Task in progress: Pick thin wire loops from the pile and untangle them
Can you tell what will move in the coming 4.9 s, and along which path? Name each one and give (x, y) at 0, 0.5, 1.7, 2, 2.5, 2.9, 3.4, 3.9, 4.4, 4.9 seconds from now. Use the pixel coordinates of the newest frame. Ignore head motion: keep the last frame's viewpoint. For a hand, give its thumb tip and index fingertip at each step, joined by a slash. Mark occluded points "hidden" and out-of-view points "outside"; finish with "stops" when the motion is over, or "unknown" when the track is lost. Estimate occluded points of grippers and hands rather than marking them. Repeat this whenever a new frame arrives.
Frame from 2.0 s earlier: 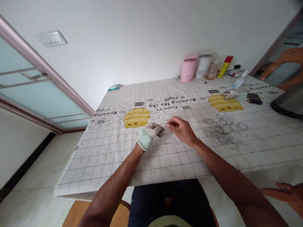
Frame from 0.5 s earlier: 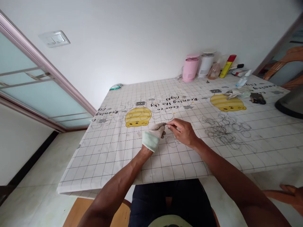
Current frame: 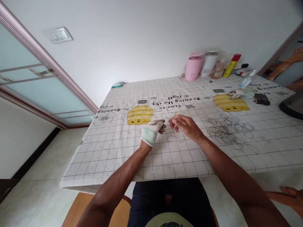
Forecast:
left hand: (163, 122)/(165, 121) (165, 125)/(168, 126) (167, 128)/(166, 131) (166, 127)/(164, 130) (162, 124)/(161, 127) (164, 125)/(165, 127) (166, 124)/(165, 124) (168, 126)/(165, 124) (170, 128)/(168, 127) (166, 123)/(165, 120)
right hand: (173, 121)/(169, 124) (166, 130)/(168, 133) (174, 119)/(175, 124) (173, 123)/(173, 127) (174, 122)/(174, 127) (176, 120)/(175, 124) (174, 120)/(174, 123) (175, 119)/(174, 122) (173, 120)/(174, 124) (170, 126)/(172, 129)

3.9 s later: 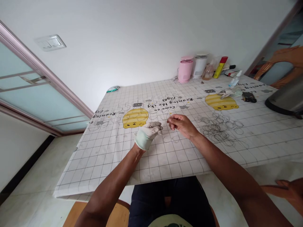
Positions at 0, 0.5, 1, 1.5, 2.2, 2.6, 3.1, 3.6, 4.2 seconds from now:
thin wire loop: (164, 124) (165, 126) (162, 126) (160, 127) (157, 127) (157, 127) (159, 126) stops
left hand: (162, 127)/(159, 125) (165, 129)/(162, 128) (160, 124)/(160, 121) (158, 123)/(159, 126) (151, 120)/(153, 122) (151, 120)/(154, 123) (155, 122)/(157, 126) (157, 123)/(158, 128) (156, 120)/(158, 126)
right hand: (169, 120)/(168, 123) (167, 121)/(168, 125) (164, 127)/(166, 130) (162, 128)/(164, 131) (163, 131)/(161, 131) (164, 128)/(159, 128) (163, 127)/(161, 127) (163, 130)/(162, 130) (164, 130)/(159, 127)

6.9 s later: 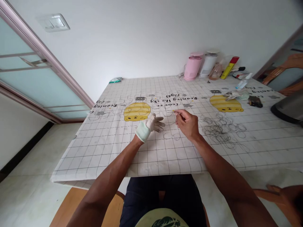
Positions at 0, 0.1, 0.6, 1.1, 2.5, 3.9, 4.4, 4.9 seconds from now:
thin wire loop: (169, 113) (170, 113) (172, 112) (182, 110) hidden hidden hidden hidden
thin wire loop: (177, 136) (177, 136) (177, 136) (177, 136) (167, 135) (167, 126) (167, 122) (167, 121)
left hand: (157, 113)/(164, 119) (161, 116)/(165, 120) (159, 118)/(161, 122) (157, 119)/(160, 122) (156, 122)/(159, 123) (164, 126)/(168, 127) (161, 124)/(165, 122) (162, 125)/(165, 123)
right hand: (176, 114)/(174, 114) (176, 114)/(174, 113) (180, 113)/(177, 113) (187, 109)/(185, 110) (167, 133)/(167, 135) (167, 123)/(168, 126) (170, 116)/(171, 121) (170, 116)/(170, 121)

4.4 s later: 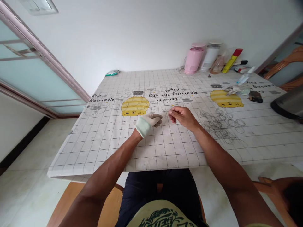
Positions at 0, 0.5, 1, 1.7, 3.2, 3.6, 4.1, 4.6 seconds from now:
left hand: (160, 119)/(163, 118) (160, 120)/(164, 119) (161, 118)/(164, 119) (166, 118)/(164, 121) (160, 118)/(162, 120) (159, 117)/(162, 114) (162, 120)/(167, 117) (159, 116)/(161, 113)
right hand: (169, 111)/(170, 117) (169, 111)/(169, 117) (169, 112)/(166, 113) (165, 117)/(159, 115) (165, 117)/(166, 121) (166, 116)/(168, 120) (165, 117)/(167, 122) (165, 117)/(165, 113)

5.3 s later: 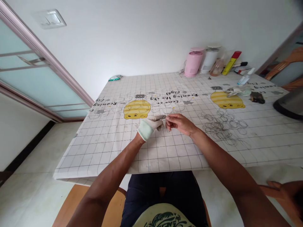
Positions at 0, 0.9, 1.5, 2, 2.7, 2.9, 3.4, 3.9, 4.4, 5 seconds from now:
left hand: (161, 123)/(166, 118) (161, 120)/(164, 116) (161, 118)/(162, 116) (163, 119)/(164, 118) (159, 121)/(159, 121) (157, 120)/(156, 119) (160, 122)/(161, 121) (158, 122)/(158, 120) (159, 118)/(158, 118) (161, 120)/(161, 119)
right hand: (167, 118)/(171, 125) (167, 118)/(166, 118) (165, 121)/(163, 120) (165, 121)/(165, 124) (167, 118)/(167, 121) (167, 118)/(167, 122) (168, 117)/(168, 119) (169, 117)/(165, 118) (167, 114)/(167, 119) (169, 113)/(168, 117)

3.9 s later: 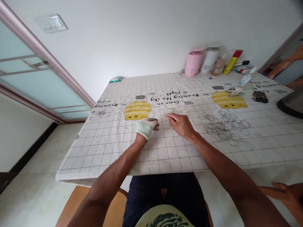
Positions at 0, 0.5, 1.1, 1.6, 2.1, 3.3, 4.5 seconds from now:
thin wire loop: (163, 118) (163, 117) (164, 117) (164, 117) (161, 115) (159, 120) (183, 107)
right hand: (169, 118)/(165, 119) (167, 115)/(167, 119) (168, 114)/(168, 118) (169, 113)/(169, 117) (168, 115)/(167, 118) (163, 123)/(163, 127) (189, 105)/(187, 106)

